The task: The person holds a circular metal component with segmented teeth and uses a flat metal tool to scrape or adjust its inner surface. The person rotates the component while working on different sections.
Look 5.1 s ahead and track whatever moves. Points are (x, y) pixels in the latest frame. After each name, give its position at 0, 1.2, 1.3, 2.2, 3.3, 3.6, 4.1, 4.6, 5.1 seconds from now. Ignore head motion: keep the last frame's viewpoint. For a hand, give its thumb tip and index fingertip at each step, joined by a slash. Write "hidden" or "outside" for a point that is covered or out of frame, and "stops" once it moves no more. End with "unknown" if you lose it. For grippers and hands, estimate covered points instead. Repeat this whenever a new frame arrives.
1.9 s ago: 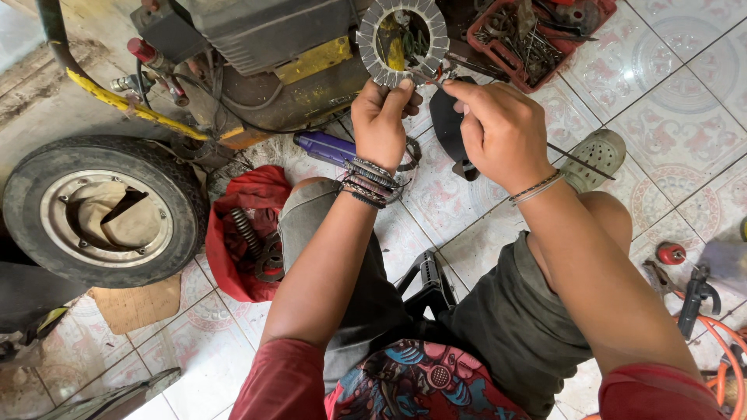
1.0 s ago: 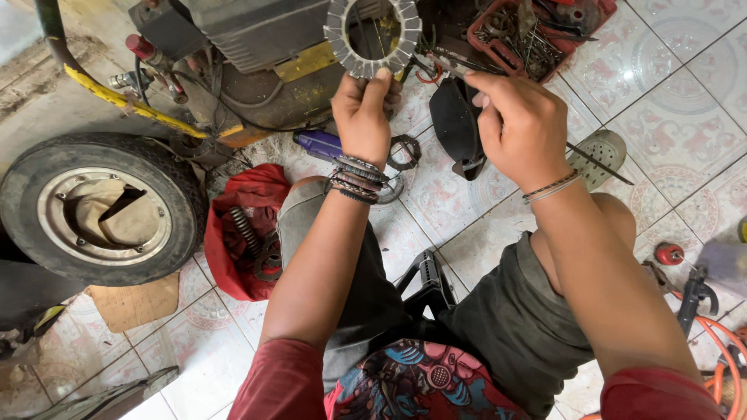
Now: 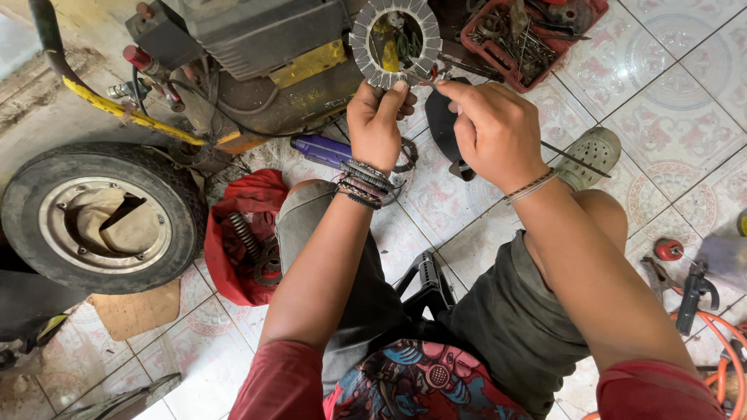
segmented metal clutch ring: (396, 41) (382, 38) (395, 41) (402, 44) (407, 54) (402, 52) (410, 54) (426, 55) (425, 61)
flat hacksaw blade: (437, 83) (435, 81) (435, 74) (428, 81) (421, 84) (420, 82) (425, 85) (434, 81) (446, 87)
left hand: (401, 85)/(395, 104) (389, 81)/(381, 105) (398, 85)/(392, 106) (406, 87)/(406, 100) (405, 98)/(409, 107) (404, 96)/(408, 105) (410, 97)/(413, 110) (422, 98)/(426, 111) (422, 101)/(424, 114)
right hand: (472, 106)/(442, 87) (467, 99)/(439, 83) (473, 96)/(443, 79) (465, 105)/(440, 87) (452, 103)/(423, 90) (453, 102)/(425, 89) (454, 103)/(427, 92) (465, 99)/(438, 87) (472, 106)/(447, 90)

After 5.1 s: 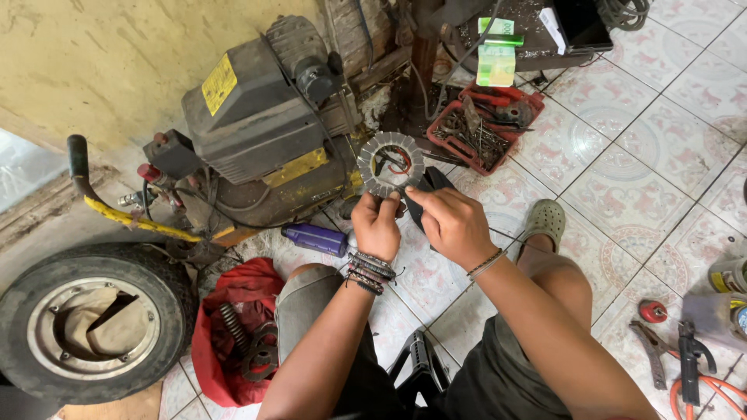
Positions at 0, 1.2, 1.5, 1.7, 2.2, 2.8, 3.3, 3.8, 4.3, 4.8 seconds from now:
segmented metal clutch ring: (391, 165) (395, 165) (389, 160) (389, 161) (361, 146) (381, 155) (387, 171) (353, 162) (332, 162) (296, 162)
flat hacksaw blade: (405, 188) (403, 185) (404, 184) (404, 184) (423, 177) (441, 161) (420, 154) (383, 159) (374, 170) (376, 184)
left hand: (391, 195)/(394, 205) (395, 194)/(400, 205) (389, 191)/(393, 199) (390, 192)/(394, 200) (369, 179)/(372, 180) (394, 185)/(398, 192) (395, 183)/(412, 195) (366, 181)/(381, 191) (346, 181)/(363, 187) (316, 177)/(333, 178)
right hand: (428, 201)/(406, 190) (429, 196)/(406, 186) (427, 196)/(404, 186) (430, 198)/(405, 187) (447, 191)/(427, 178) (437, 170)/(445, 146) (424, 171)/(424, 144) (408, 183)/(385, 162) (406, 193)/(378, 171) (405, 204)/(381, 186)

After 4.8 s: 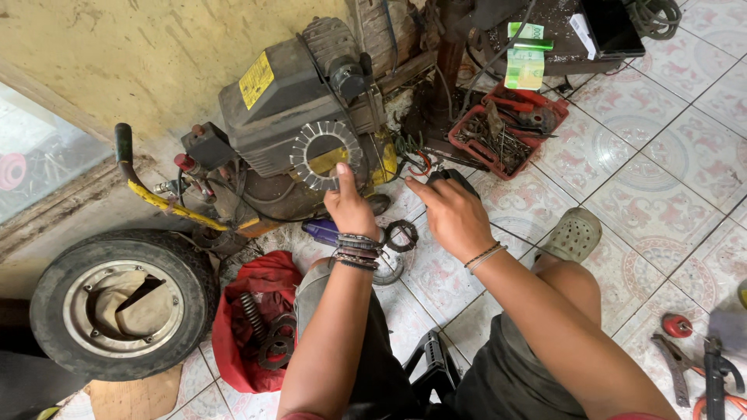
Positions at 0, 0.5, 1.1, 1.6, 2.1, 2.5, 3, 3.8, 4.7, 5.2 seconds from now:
segmented metal clutch ring: (326, 155) (408, 163) (438, 180) (426, 175) (399, 191) (379, 195) (389, 208) stops
flat hacksaw blade: (404, 178) (466, 156) (476, 179) (468, 180) (456, 222) (436, 240) (427, 235) (424, 230) (420, 233) (419, 227)
left hand: (344, 170)/(360, 173) (403, 183)/(409, 191) (444, 197)/(449, 203) (432, 190)/(444, 193) (408, 208)/(417, 213) (394, 213)/(401, 211) (410, 232)/(411, 218) (411, 219)/(411, 214) (412, 220)/(412, 218) (414, 222)/(414, 220)
right hand: (432, 199)/(409, 181) (469, 168)/(453, 158) (468, 176)/(454, 174) (474, 171)/(462, 196) (460, 235)/(454, 208) (443, 265)/(443, 229) (447, 274)/(432, 241) (441, 266)/(428, 238) (435, 266)/(422, 236) (433, 261)/(420, 232)

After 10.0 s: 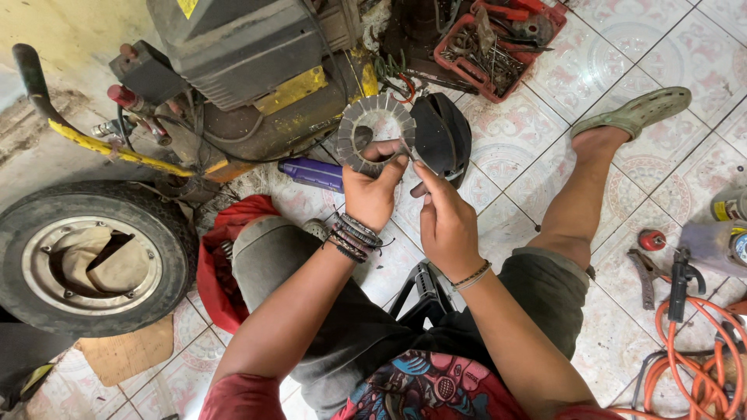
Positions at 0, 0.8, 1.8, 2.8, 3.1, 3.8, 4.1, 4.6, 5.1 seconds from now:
segmented metal clutch ring: (376, 135) (379, 135) (374, 139) (342, 145) (333, 152) (341, 143) (345, 141) (353, 122) outside
flat hacksaw blade: (412, 159) (410, 152) (405, 157) (377, 168) (367, 174) (371, 171) (377, 168) (385, 147) (441, 68)
left hand: (404, 154)/(404, 145) (405, 155)/(405, 144) (401, 158)/(400, 149) (371, 164)/(370, 152) (362, 172)/(360, 160) (371, 164)/(370, 150) (375, 161)/(374, 149) (387, 145)/(386, 131) (341, 8)/outside
right hand: (431, 195)/(416, 164) (431, 190)/(414, 155) (427, 196)/(409, 163) (403, 208)/(383, 176) (397, 214)/(373, 182) (401, 214)/(376, 182) (405, 210)/(381, 178) (416, 193)/(386, 156) (471, 133)/(448, 79)

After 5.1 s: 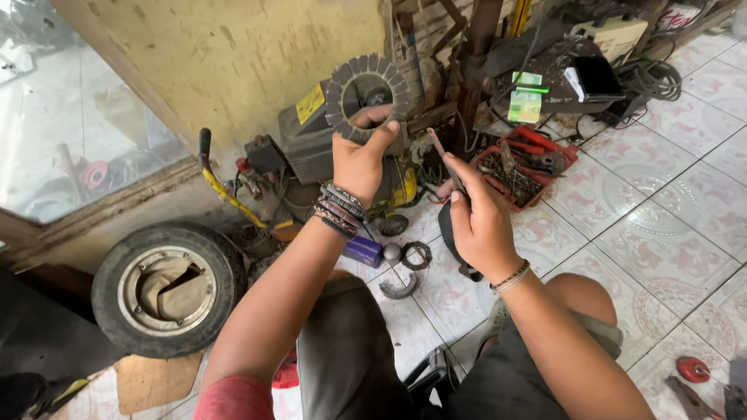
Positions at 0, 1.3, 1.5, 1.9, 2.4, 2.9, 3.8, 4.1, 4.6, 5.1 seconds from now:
segmented metal clutch ring: (366, 99) (376, 121) (372, 122) (366, 124) (370, 128) (385, 138) (383, 141) (383, 141) (376, 139) (384, 143)
flat hacksaw blade: (441, 150) (411, 136) (409, 141) (403, 145) stops
left hand: (391, 120)/(394, 110) (397, 129)/(404, 124) (392, 133)/(399, 131) (386, 133)/(393, 133) (389, 138)/(395, 135) (402, 150)/(408, 148) (399, 154)/(404, 154) (400, 153)/(406, 154) (394, 151)/(400, 151) (400, 157)/(407, 155)
right hand: (460, 190)/(444, 155) (425, 164)/(414, 137) (422, 174)/(415, 146) (418, 177)/(409, 148) stops

